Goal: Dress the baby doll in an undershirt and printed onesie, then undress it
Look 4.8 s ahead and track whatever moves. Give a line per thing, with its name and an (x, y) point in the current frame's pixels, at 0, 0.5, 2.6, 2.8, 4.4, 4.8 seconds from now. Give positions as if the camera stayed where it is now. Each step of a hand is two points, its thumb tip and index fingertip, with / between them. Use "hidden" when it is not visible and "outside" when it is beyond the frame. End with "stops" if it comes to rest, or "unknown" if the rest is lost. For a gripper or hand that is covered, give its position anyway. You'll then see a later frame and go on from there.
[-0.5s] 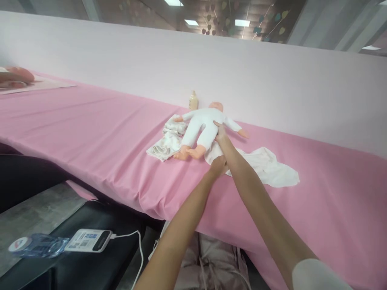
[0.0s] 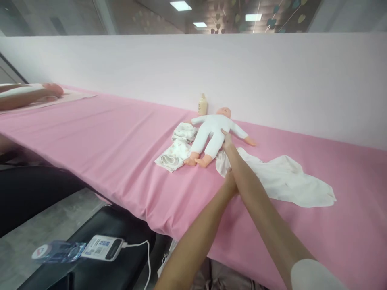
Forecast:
baby doll with white cloth body: (215, 129) (218, 133) (230, 138) stops
white undershirt with yellow prints: (278, 178) (278, 178) (278, 178) (278, 178) (297, 250) (243, 257)
right hand: (221, 124)/(218, 130) (228, 138)/(231, 137) unknown

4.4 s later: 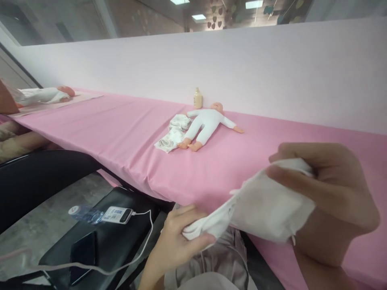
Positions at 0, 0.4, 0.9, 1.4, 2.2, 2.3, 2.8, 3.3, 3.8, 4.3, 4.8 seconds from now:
white undershirt with yellow prints: (263, 205) (225, 212) (248, 281) (224, 246) (216, 214) (210, 215) (210, 204) (235, 254) (211, 209) (207, 206) (205, 206)
left hand: (209, 232)/(205, 229) (178, 207)/(180, 196) (162, 271)/(163, 258) (175, 212)/(181, 207) (186, 210)/(188, 203) (181, 208)/(182, 205) (164, 194)/(163, 195) unknown
right hand: (266, 173)/(302, 189) (259, 192)/(276, 190) unknown

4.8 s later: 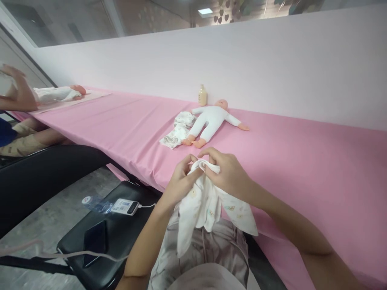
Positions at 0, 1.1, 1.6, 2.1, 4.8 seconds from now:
white undershirt with yellow prints: (207, 200) (177, 183) (166, 225) (164, 204) (175, 132)
left hand: (204, 166)/(198, 167) (165, 167)/(162, 162) unknown
right hand: (205, 166)/(199, 159) (197, 183)/(198, 185) (197, 187)/(192, 187) (181, 217)/(181, 220) (278, 104)/(264, 111)

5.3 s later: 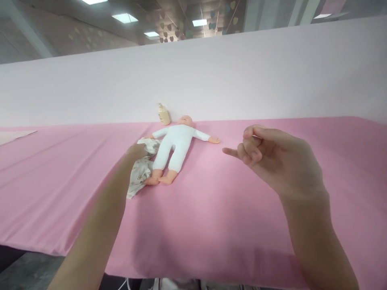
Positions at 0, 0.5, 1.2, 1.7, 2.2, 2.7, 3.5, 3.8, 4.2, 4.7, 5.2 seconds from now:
white baby top with green prints: (148, 142) (148, 136) (238, 177) (338, 217) (323, 59) (220, 178) (216, 188) (218, 187) (217, 190) stops
folded green-print baby garment: hidden hidden (234, 154) (320, 234) stops
right hand: (252, 130)/(253, 142) (241, 134)/(233, 146) (236, 171)/(234, 163) (347, 210)/(352, 205) unknown

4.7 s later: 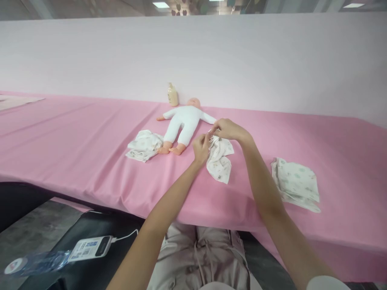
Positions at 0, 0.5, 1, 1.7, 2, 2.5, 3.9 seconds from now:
white baby top with green prints: (220, 158) (216, 158) (215, 161) (221, 150) (220, 142) (225, 140) (230, 147)
left hand: (209, 134)/(212, 141) (207, 134)/(208, 130) (196, 136)/(197, 134) (195, 133)/(194, 131) (188, 132)/(190, 130) (178, 126)/(181, 122) (198, 127)/(200, 124)
right hand: (215, 134)/(215, 138) (219, 133)/(207, 131) (206, 134)/(201, 135) (230, 124)/(227, 122) (246, 117)/(241, 115) (258, 118)/(256, 113) (252, 132)/(258, 126)

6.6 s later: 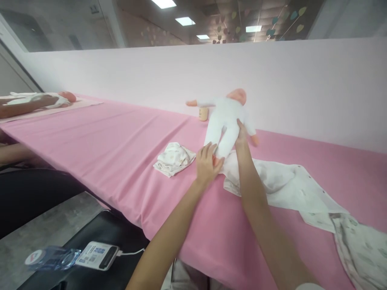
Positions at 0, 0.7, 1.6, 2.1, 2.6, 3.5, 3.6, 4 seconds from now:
baby doll with white cloth body: hidden (338, 160) (288, 187) (289, 191) (277, 183) (283, 191) (283, 189) (278, 185)
white baby top with green prints: (279, 185) (279, 185) (279, 185) (279, 185) (279, 185) (253, 180) (252, 177) (251, 175)
left hand: (220, 159)/(215, 146) (241, 167)/(253, 171) (248, 178)/(255, 179) (246, 177)/(252, 176) (229, 170)/(227, 165) (246, 160)/(234, 151) (243, 160)/(234, 152) (236, 148)/(235, 143)

